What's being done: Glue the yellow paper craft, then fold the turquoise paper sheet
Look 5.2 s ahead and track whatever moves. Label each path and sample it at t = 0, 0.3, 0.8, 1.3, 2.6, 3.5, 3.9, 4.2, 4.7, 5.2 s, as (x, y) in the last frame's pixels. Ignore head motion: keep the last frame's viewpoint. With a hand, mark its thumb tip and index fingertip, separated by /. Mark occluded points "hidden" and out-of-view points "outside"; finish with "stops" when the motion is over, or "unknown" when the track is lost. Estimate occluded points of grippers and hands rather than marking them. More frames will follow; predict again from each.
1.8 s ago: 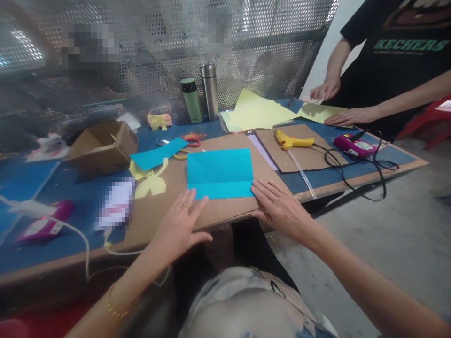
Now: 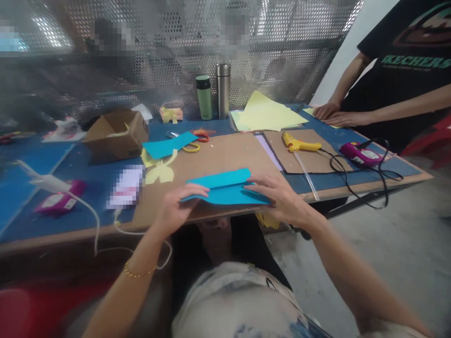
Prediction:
left hand: (199, 198)/(208, 200) (193, 207)/(204, 203) (194, 198)/(203, 193) (192, 186)/(191, 184) (235, 212)/(236, 191) (242, 211)/(236, 185) (244, 210)/(238, 183) stops
right hand: (265, 201)/(243, 192) (258, 198)/(246, 196) (249, 195)/(238, 191) (243, 186)/(239, 184) (251, 184)/(241, 176) (244, 204)/(237, 195) stops

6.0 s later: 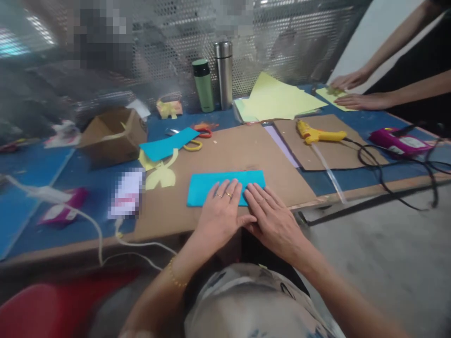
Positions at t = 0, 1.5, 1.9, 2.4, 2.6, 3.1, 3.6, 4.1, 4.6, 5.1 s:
left hand: (254, 217)/(242, 187) (239, 220)/(222, 185) (235, 226)/(227, 191) (234, 223)/(225, 187) (230, 222)/(225, 188) (229, 224)/(224, 187) (232, 226)/(226, 188) (231, 227)/(225, 188) (231, 229)/(220, 188) (200, 189)/(202, 177)
right hand: (244, 217)/(241, 190) (243, 217)/(239, 196) (245, 217)/(239, 194) (243, 221)/(239, 194) (234, 223)/(234, 191) (241, 232)/(240, 197) (252, 169)/(254, 171) (258, 163)/(253, 166) (227, 201)/(228, 181) (228, 202)/(227, 183)

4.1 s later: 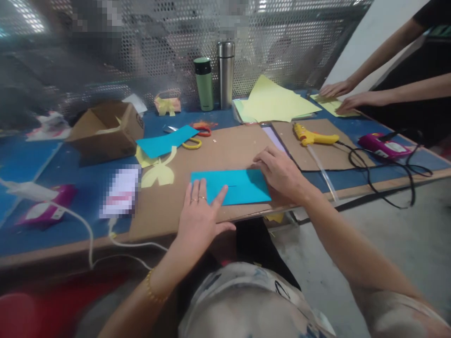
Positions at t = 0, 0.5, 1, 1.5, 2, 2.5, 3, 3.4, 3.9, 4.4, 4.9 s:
left hand: (230, 226)/(224, 187) (230, 228)/(220, 187) (200, 187)/(202, 175) (206, 197)/(204, 180) (206, 196)/(205, 180) (195, 202)/(197, 197) (199, 201)/(199, 197) (199, 201)/(199, 193) (208, 195)/(209, 180) (209, 194)/(206, 178) (215, 195)/(209, 176)
right hand: (258, 163)/(252, 166) (227, 200)/(227, 181) (227, 201)/(227, 182) (227, 200)/(227, 181) (221, 194)/(221, 180) (211, 186)/(210, 184) (211, 190)/(212, 192) (210, 191)/(212, 194) (210, 192)/(209, 191) (210, 191)/(210, 189) (233, 187)/(241, 178)

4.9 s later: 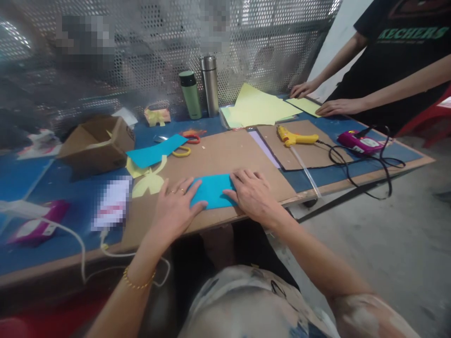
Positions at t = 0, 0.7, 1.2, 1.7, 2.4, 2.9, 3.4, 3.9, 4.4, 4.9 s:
left hand: (206, 200)/(200, 182) (190, 191)/(193, 177) (210, 203)/(204, 184) (212, 210)/(204, 182) (178, 207)/(176, 210) (181, 204)/(177, 217) (181, 207)/(177, 216) (185, 209)/(203, 190) (188, 215)/(203, 202) (166, 227)/(192, 205)
right hand: (222, 191)/(231, 182) (204, 212)/(210, 182) (205, 211)/(205, 184) (245, 199)/(250, 170) (221, 225)/(218, 193) stops

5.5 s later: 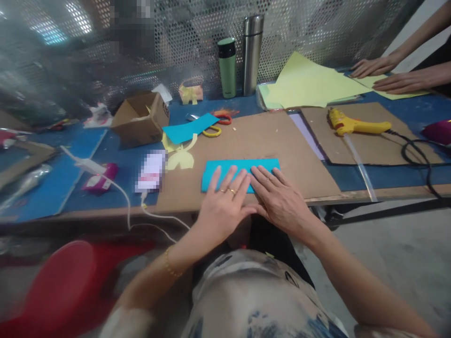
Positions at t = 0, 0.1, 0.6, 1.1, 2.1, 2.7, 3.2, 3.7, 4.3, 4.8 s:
left hand: (247, 207)/(248, 179) (256, 211)/(251, 182) (235, 213)/(234, 186) (222, 216)/(218, 187) (235, 206)/(233, 176) (238, 210)/(233, 175) (224, 208)/(216, 177) (258, 208)/(252, 173) (235, 177)/(232, 159) (237, 176)/(236, 167)
right hand: (245, 205)/(246, 177) (245, 205)/(245, 177) (244, 207)/(245, 176) (243, 205)/(245, 175) (226, 224)/(230, 190) (260, 206)/(271, 173) (259, 207)/(263, 178) (264, 204)/(266, 178) (254, 196)/(256, 175) (244, 190)/(250, 185)

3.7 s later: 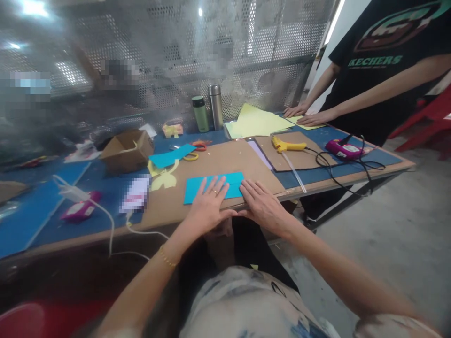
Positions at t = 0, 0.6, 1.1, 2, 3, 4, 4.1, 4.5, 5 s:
turquoise paper sheet: (214, 187) (216, 189) (217, 191) (226, 200) (224, 185) (234, 195) (231, 194) (229, 181) (226, 179)
left hand: (233, 213)/(225, 186) (212, 190)/(210, 176) (215, 190)/(214, 183) (232, 178)/(233, 183) (207, 180)/(205, 173) (203, 207)/(217, 207) (201, 205)/(215, 206) (203, 194)/(199, 204) (203, 182)/(202, 168)
right hand: (239, 211)/(237, 188) (229, 204)/(228, 187) (221, 201)/(226, 197) (239, 186)/(232, 183) unknown

